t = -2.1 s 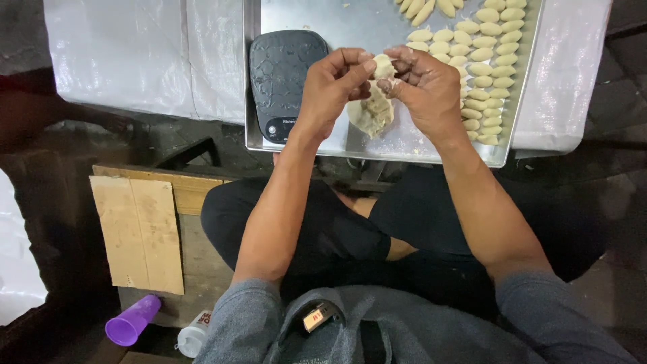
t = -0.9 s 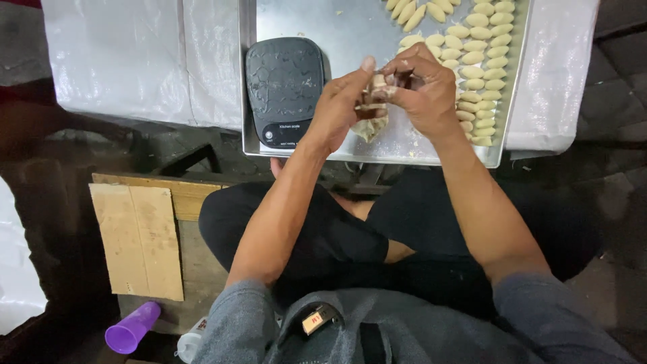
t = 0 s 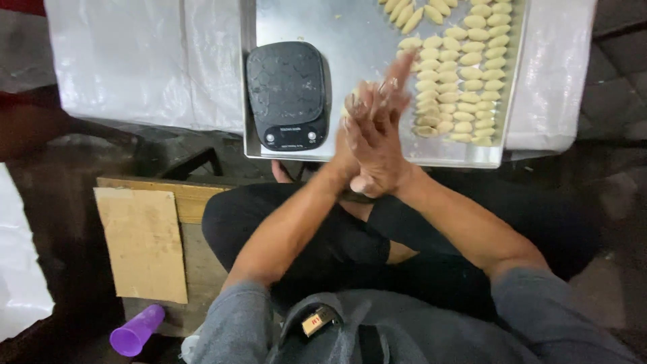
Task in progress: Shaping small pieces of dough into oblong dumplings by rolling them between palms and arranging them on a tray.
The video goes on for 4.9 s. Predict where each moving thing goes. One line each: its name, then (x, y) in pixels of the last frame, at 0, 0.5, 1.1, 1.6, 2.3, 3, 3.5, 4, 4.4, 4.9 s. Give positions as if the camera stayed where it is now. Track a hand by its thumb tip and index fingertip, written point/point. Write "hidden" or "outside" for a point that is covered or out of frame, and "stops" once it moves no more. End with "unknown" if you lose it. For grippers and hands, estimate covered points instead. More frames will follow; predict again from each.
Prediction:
small dough dumpling: hidden hidden hidden hidden hidden hidden hidden (371, 75) (369, 79) (486, 48)
left hand: (369, 77)/(411, 57) (387, 135)/(392, 124) (374, 123)/(390, 98) (377, 140)/(390, 118) (437, 308)/(479, 243) (461, 315)/(506, 263) (409, 114)/(494, 42) (293, 20)/outside (313, 33)/outside (314, 19)/outside
right hand: (357, 163)/(364, 94) (405, 143)/(414, 66) (367, 177)/(350, 113) (422, 136)/(435, 55) outside/(518, 342) outside (552, 223)/(582, 53) (434, 40)/outside (367, 86)/(375, 71) (501, 46)/(506, 33)

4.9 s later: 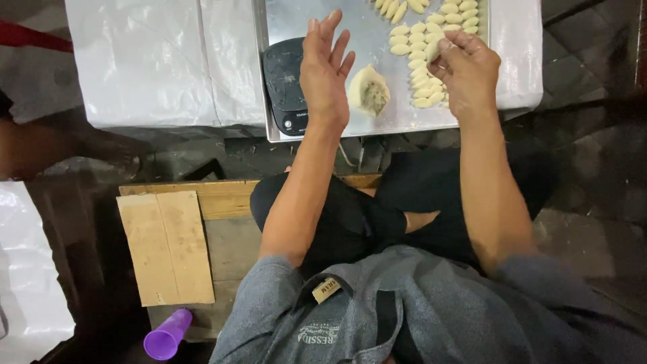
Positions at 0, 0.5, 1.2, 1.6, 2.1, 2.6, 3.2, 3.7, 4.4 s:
large lump of dough: (369, 92) (369, 92) (369, 92) (369, 92) (359, 85) (352, 79) (350, 74) (367, 66) (352, 69)
small dough dumpling: (434, 50) (401, 60) (402, 59) (398, 58) (401, 48) stops
left hand: (311, 36)/(337, 14) (342, 40)/(348, 19) (343, 40)/(347, 20) (345, 40)/(347, 20) (356, 90)/(349, 99) (386, 129)/(384, 134) (381, 130)/(379, 134) (380, 131)/(379, 135) (372, 129)/(375, 133)
right hand: (443, 47)/(445, 38) (405, 63)/(397, 57) (408, 69)/(406, 53) (407, 68)/(402, 52) (354, 91)/(356, 70) (336, 40)/(342, 6) (332, 44)/(336, 36) (363, 63)/(371, 48) (347, 92)/(345, 52)

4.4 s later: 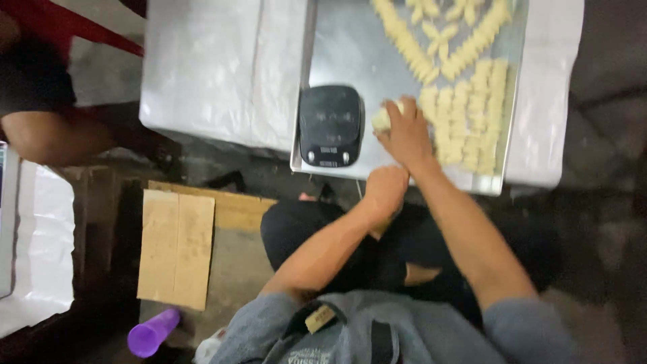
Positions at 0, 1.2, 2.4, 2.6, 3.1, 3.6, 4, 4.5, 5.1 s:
large lump of dough: (389, 117) (415, 147) (433, 161) (434, 168) (420, 162) (403, 108) (384, 104) (386, 143) (397, 144)
left hand: (396, 175)/(399, 180) (412, 132)/(402, 131) (416, 133)/(405, 128) (411, 129)/(403, 128) (399, 125)/(408, 137) (399, 178)/(390, 166) (394, 180)/(393, 182) (396, 182)/(393, 182) (390, 159)/(401, 128)
right hand: (380, 136)/(386, 101) (430, 138)/(420, 135) (434, 151)/(443, 140) (447, 148)/(437, 146) (431, 136)/(417, 129) (398, 88)/(406, 97) (380, 85)/(392, 89) (381, 124)/(396, 125) (405, 149)/(407, 145)

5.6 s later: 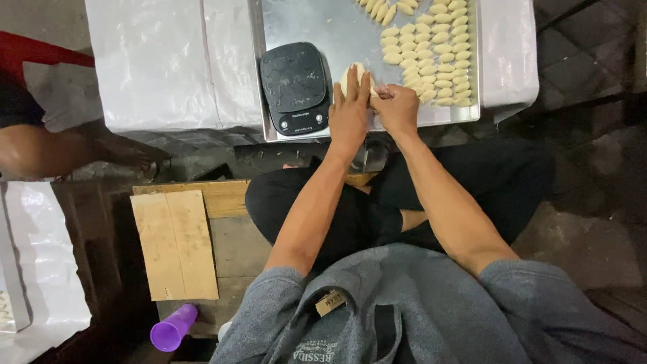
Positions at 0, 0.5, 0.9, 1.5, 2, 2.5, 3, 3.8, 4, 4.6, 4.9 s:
small dough dumpling: (375, 93) (385, 97) (378, 84) (303, 84) (351, 76) (389, 82) (397, 76) (407, 72) (405, 78) hidden hidden
left hand: (361, 106)/(367, 72) (363, 108)/(363, 69) (372, 90)/(369, 82) (298, 84)/(289, 77) (350, 83)/(345, 73) (386, 87)/(391, 68) (385, 75)/(387, 61) (393, 82)/(397, 65) (388, 78)/(396, 75) (402, 104)/(417, 95) (369, 91)/(372, 93)
right hand: (373, 100)/(377, 91) (394, 101)/(390, 92) (402, 95)/(396, 83) (368, 115)/(379, 90) (381, 94)/(383, 85) (405, 82)/(400, 81) (404, 88)/(407, 75) (412, 80)/(415, 69) (415, 83)/(413, 66) (417, 63)/(417, 21) (379, 91)/(386, 21)

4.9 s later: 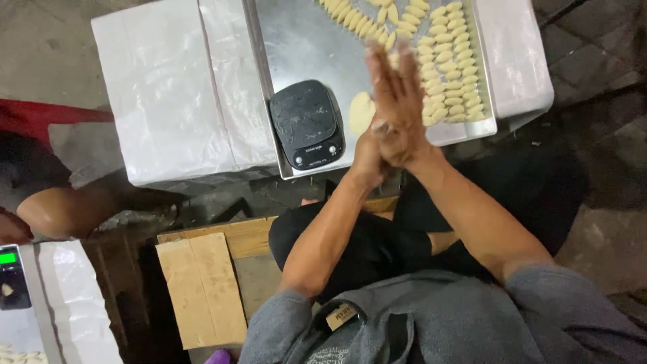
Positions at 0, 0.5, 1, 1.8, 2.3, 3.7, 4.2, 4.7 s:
small dough dumpling: hidden hidden hidden hidden hidden hidden (375, 123) (351, 115)
left hand: (363, 120)/(366, 120) (346, 110)/(383, 92) (342, 118)/(353, 76) (339, 115)/(356, 73) (368, 126)/(376, 100) (342, 106)/(377, 80) (330, 103)/(369, 68) (301, 103)/(338, 59)
right hand: (373, 124)/(372, 60) (356, 142)/(358, 69) (340, 156)/(337, 101) (324, 151)/(322, 107) (340, 131)/(337, 79) (376, 107)/(371, 57) (399, 67)/(385, 31) (353, 126)/(353, 112)

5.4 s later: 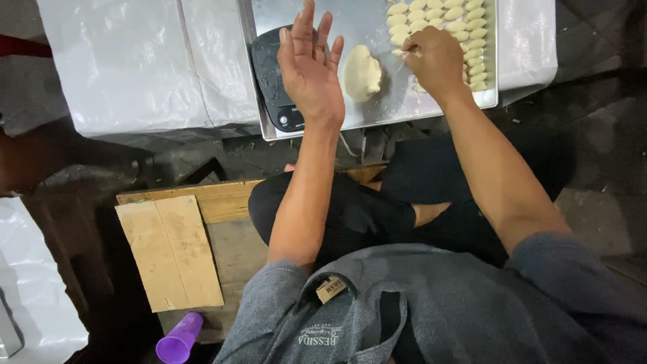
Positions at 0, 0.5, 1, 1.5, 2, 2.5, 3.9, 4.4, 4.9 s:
small dough dumpling: hidden hidden (378, 76) (394, 69) (318, 55) (306, 57) (406, 83) (404, 85) hidden
left hand: (283, 45)/(307, 10) (320, 33)/(324, 12) (364, 85)/(369, 51) (371, 90)/(365, 46) (315, 58)/(313, 45) (300, 60)/(284, 53) (399, 80)/(398, 81) (400, 75)/(402, 74) (400, 78)/(413, 54)
right hand: (407, 58)/(407, 49) (401, 56)/(402, 41) (378, 84)/(380, 70) (407, 75)/(402, 62) (424, 81)/(417, 72) (424, 95)/(418, 86) (417, 89)/(420, 76) (406, 92)/(411, 76) (401, 74)/(409, 8)

